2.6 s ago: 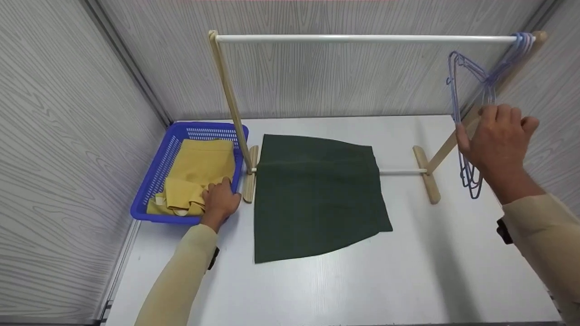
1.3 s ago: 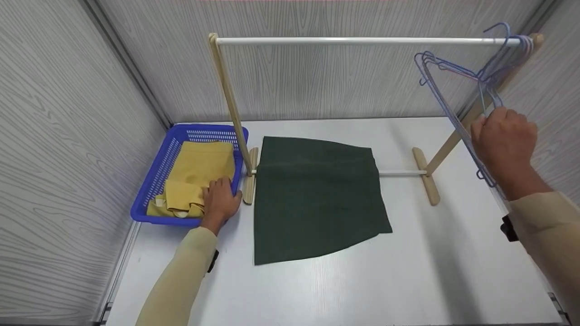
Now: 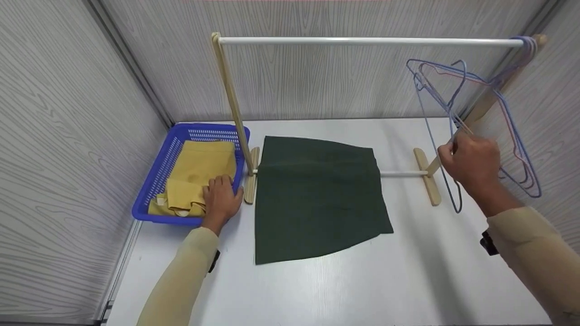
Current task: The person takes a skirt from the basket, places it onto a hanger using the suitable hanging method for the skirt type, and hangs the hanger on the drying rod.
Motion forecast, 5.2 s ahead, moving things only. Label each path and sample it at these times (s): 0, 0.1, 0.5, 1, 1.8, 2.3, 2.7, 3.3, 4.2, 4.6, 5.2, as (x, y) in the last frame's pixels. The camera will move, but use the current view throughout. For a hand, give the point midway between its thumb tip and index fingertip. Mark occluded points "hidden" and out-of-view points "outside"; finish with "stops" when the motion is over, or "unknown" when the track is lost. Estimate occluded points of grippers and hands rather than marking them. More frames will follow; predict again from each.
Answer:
dark green skirt: (318, 197) (318, 197) (318, 197) (318, 197) (318, 197) (318, 197) (318, 197) (318, 197) (313, 198) (310, 196) (304, 194)
blue wire hanger: (441, 131) (438, 140) (426, 159) (416, 178) (403, 188) (400, 187) (400, 187) (401, 189) (402, 185) stops
left hand: (233, 180) (233, 180) (234, 180) (233, 180) (246, 179) (284, 187) (306, 200) (362, 219) (354, 221) (353, 206) (341, 192)
right hand: (449, 147) (445, 152) (431, 167) (420, 180) (404, 201) (403, 198) (401, 195) (401, 201) (403, 194) (407, 189) (401, 186)

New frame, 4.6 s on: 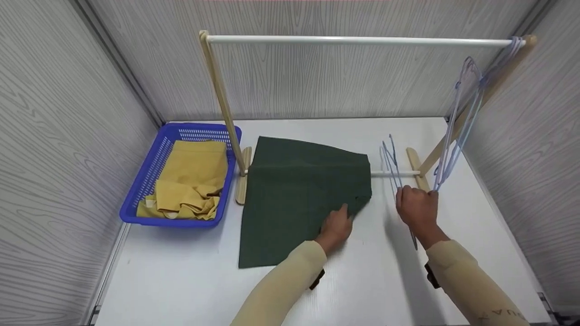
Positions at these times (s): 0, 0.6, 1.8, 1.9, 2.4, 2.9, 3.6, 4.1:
blue wire hanger: (397, 181) (393, 181) (380, 181) (380, 181) (372, 183) (367, 186) (364, 187) (361, 189)
left hand: (346, 206) (333, 192) (331, 190) (331, 190) (332, 191) (340, 196) (356, 215) (347, 214)
right hand: (400, 190) (394, 187) (382, 187) (382, 187) (375, 187) (369, 187) (363, 187) (360, 192)

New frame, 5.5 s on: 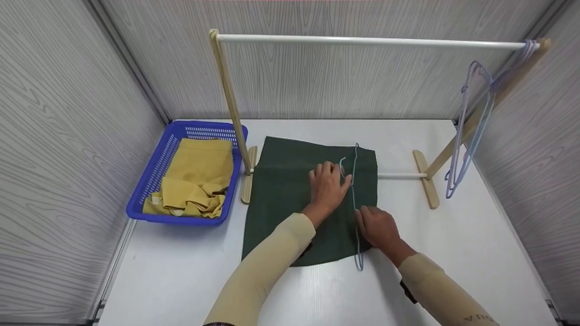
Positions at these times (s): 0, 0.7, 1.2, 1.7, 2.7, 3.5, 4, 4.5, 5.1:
dark green skirt: (309, 199) (309, 200) (309, 200) (309, 201) (312, 200) (314, 199) (314, 198) (314, 195) (313, 186)
blue wire hanger: (354, 199) (356, 201) (361, 201) (350, 199) (328, 192) (320, 190) (320, 189) (321, 186) (320, 177)
left hand: (341, 169) (344, 171) (359, 174) (346, 180) (324, 173) (317, 170) (318, 171) (320, 166) (317, 154)
right hand: (356, 210) (370, 213) (365, 211) (364, 213) (365, 213) (365, 213) (365, 214) (343, 208) (315, 199)

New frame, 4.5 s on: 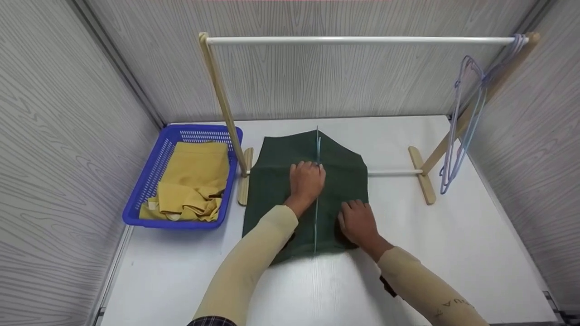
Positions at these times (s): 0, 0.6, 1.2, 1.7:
dark green skirt: (311, 195) (309, 186) (311, 183) (334, 166)
blue wire hanger: (317, 186) (315, 177) (329, 161) (354, 143)
left hand: (316, 166) (312, 154) (298, 153) (253, 164)
right hand: (340, 207) (311, 199) (327, 175) (351, 156)

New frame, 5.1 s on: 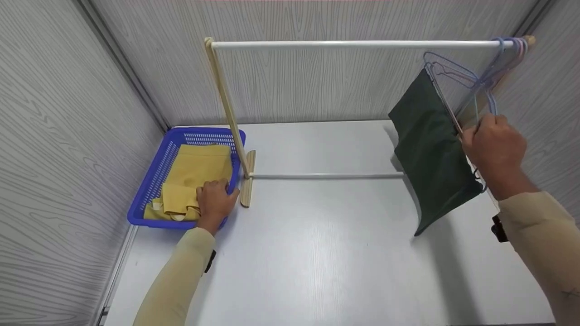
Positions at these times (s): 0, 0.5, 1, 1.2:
right hand: (476, 126) (473, 111) (448, 48) (442, 40)

